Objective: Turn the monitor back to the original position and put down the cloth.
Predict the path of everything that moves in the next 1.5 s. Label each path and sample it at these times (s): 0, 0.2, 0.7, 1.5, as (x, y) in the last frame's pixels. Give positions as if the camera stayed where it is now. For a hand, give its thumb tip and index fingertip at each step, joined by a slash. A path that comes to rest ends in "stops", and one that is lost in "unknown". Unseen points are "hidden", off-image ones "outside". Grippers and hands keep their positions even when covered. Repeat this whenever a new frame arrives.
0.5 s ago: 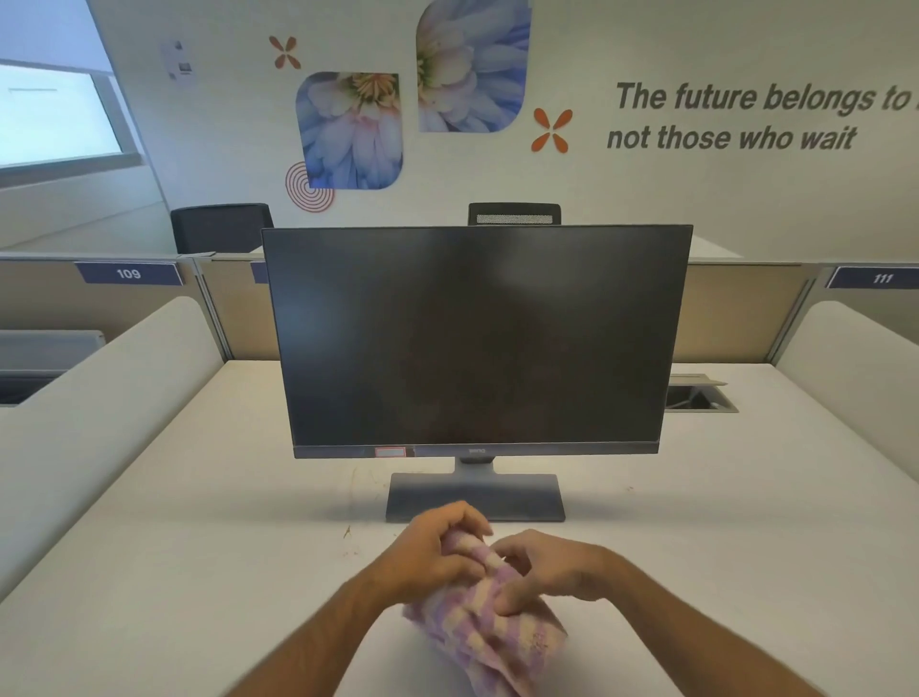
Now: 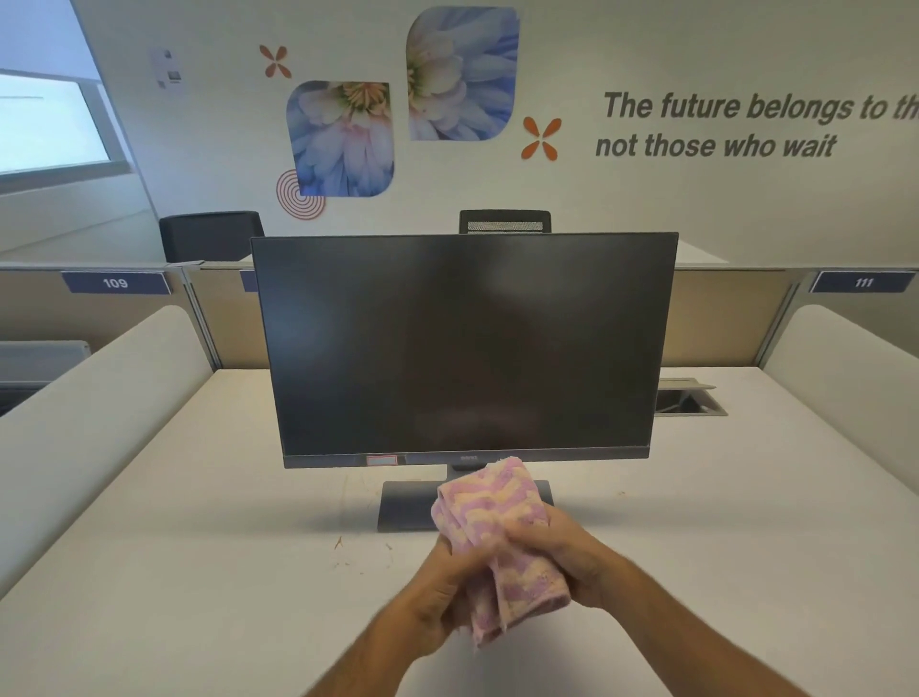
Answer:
pink zigzag-patterned cloth: (500, 543) (517, 551) (606, 561) (708, 609)
left hand: (509, 535)/(498, 526) (518, 559)/(508, 538) (594, 560)/(579, 531) (711, 599)/(631, 554)
right hand: (493, 534)/(492, 520) (507, 549)/(511, 521) (618, 554)/(612, 541) (718, 594)/(728, 562)

